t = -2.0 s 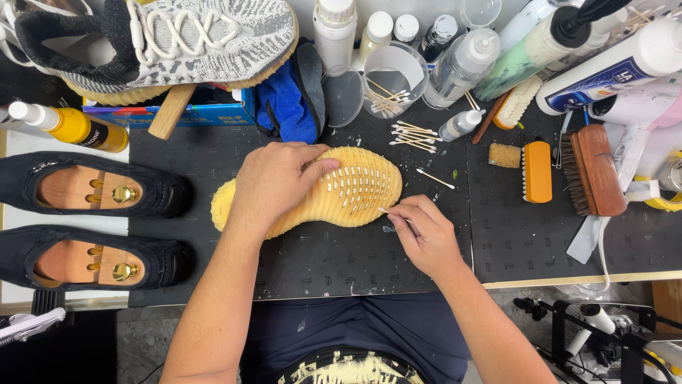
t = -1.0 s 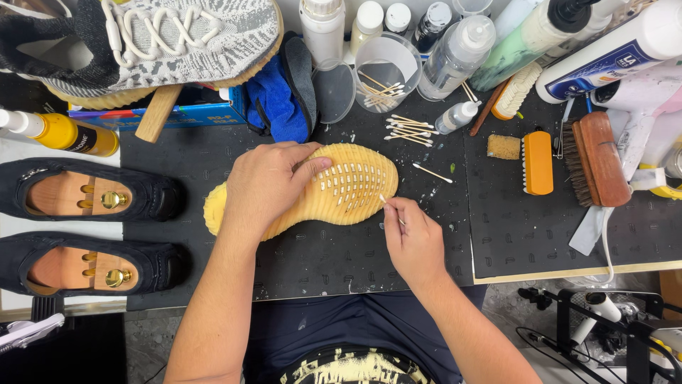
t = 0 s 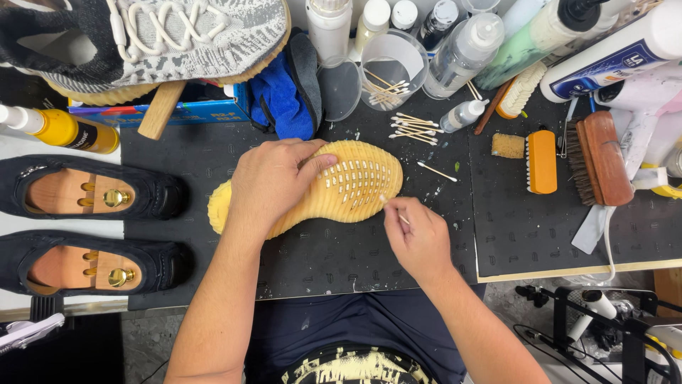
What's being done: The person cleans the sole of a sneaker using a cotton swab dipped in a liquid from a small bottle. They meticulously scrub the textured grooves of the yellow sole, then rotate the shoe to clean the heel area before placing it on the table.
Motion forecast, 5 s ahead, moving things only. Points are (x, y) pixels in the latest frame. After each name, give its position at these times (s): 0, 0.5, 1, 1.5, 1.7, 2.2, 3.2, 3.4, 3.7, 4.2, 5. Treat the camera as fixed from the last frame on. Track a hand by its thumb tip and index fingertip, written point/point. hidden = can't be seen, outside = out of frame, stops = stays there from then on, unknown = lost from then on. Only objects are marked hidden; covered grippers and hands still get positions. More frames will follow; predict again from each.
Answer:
white and grey knit sneaker with yellow sole: (307, 190) (307, 190) (308, 190) (305, 192) (306, 193) (288, 172) (316, 196) (300, 194) (292, 202) (291, 229) (295, 205)
cotton swab: (395, 210) (400, 210) (393, 210) (422, 207) (438, 198) (439, 200) (422, 204) (411, 207) (415, 211) (419, 192) (509, 142)
left hand: (336, 158)/(323, 148) (335, 155)/(324, 150) (335, 154)/(324, 148) (332, 154)/(319, 155) (326, 157)/(316, 149) (255, 131)/(272, 135) (323, 145)/(328, 133) (362, 240)/(356, 178) (373, 238)/(357, 194) (364, 256)/(367, 217) (366, 253)/(379, 180)
right hand: (385, 211)/(389, 206) (392, 212)/(394, 206) (387, 213)/(386, 206) (414, 209)/(417, 205) (434, 199)/(435, 194) (434, 199)/(436, 195) (420, 206)/(415, 202) (412, 213)/(406, 209) (420, 216)/(414, 212) (416, 195)/(417, 195) (513, 143)/(524, 147)

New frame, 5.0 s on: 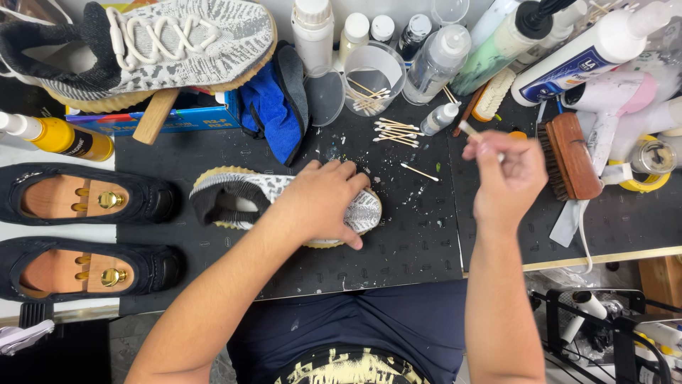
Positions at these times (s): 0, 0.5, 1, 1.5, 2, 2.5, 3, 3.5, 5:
cotton swab: (481, 140) (477, 51) (494, 52) (398, 171) (376, 139) (377, 148) (375, 150) (377, 149) (406, 188)
small clear dropper bottle: (438, 118) (438, 118) (438, 118) (438, 118) (446, 120) (421, 149) (419, 148) (432, 135) (438, 112)
left hand: (354, 250)/(364, 180) (368, 242)/(371, 194) (369, 241)/(375, 198) (401, 168)/(410, 160) (384, 151)/(383, 146) (384, 157)/(377, 157) (384, 159)/(376, 158) (384, 159)/(377, 156) (360, 231)/(360, 185)
right hand: (484, 141)/(494, 144) (481, 53)/(482, 53) (495, 51)/(497, 57) (402, 182)/(408, 173) (431, 128)/(452, 113) (417, 163)/(425, 139) (417, 163)/(422, 138) (421, 148)/(438, 126) (406, 192)/(404, 184)

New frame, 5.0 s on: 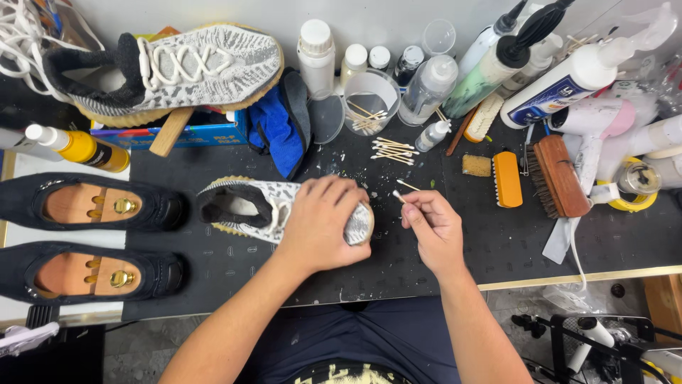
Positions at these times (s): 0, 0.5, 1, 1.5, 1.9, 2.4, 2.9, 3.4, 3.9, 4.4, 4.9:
white and grey knit sneaker with yellow sole: (285, 211) (275, 204) (274, 206) (277, 198) (277, 201) (277, 201) (273, 203) (274, 205) (276, 205) (273, 209) (273, 218)
cotton swab: (408, 204) (379, 208) (377, 208) (377, 208) (368, 225) (373, 218) (376, 211) (379, 207) (383, 204) (377, 218) (436, 226)
left hand: (363, 243)/(364, 199) (357, 236)/(355, 188) (355, 237)/(354, 190) (362, 230)/(366, 183) (361, 230)/(365, 184) (361, 232)/(365, 185) (354, 233)/(354, 184) (355, 238)/(355, 189) (358, 238)/(356, 188) (357, 238)/(354, 189) (302, 221)/(296, 205)
right hand: (408, 207)/(406, 200) (377, 212)/(375, 209) (376, 214)/(373, 212) (378, 210)/(375, 212) (375, 219)/(371, 219) (376, 217)/(373, 217) (371, 211)/(370, 211) (376, 208)/(372, 208) (381, 210)/(377, 210) (380, 217)/(375, 217) (437, 232)/(439, 221)

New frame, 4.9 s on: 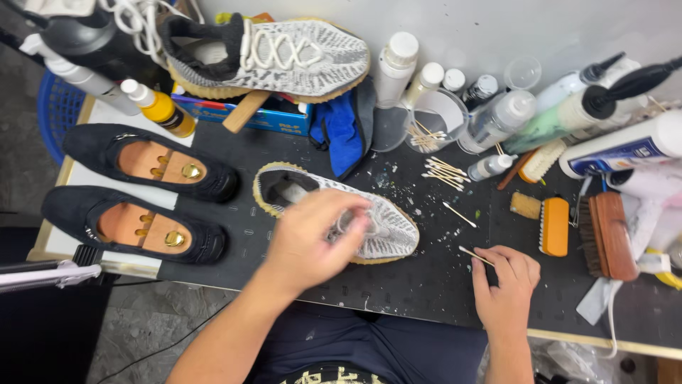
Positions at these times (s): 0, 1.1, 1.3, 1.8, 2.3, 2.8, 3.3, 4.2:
white and grey knit sneaker with yellow sole: (337, 213) (358, 207) (361, 206) (369, 203) (394, 206) (424, 205) (433, 206) (441, 208)
white and grey knit sneaker with yellow sole: (264, 60) (332, 287) (345, 273) (354, 276) (335, 283) (340, 297) (335, 301) (344, 329)
cotton swab: (477, 256) (493, 259) (493, 259) (493, 259) (493, 259) hidden hidden hidden
left hand: (364, 223)/(361, 206) (285, 296)/(286, 282) (316, 283)/(318, 272) (320, 244)/(343, 216) (298, 293)/(297, 284) (290, 341)/(342, 284) (293, 292)/(338, 266) (346, 318)/(342, 315)
right hand: (475, 262)/(481, 251) (422, 211)/(432, 194) (427, 210)/(439, 190) (428, 223)/(450, 189) (459, 210)/(473, 188) (480, 208)/(494, 186) (488, 209)/(503, 186) (513, 181)/(536, 164)

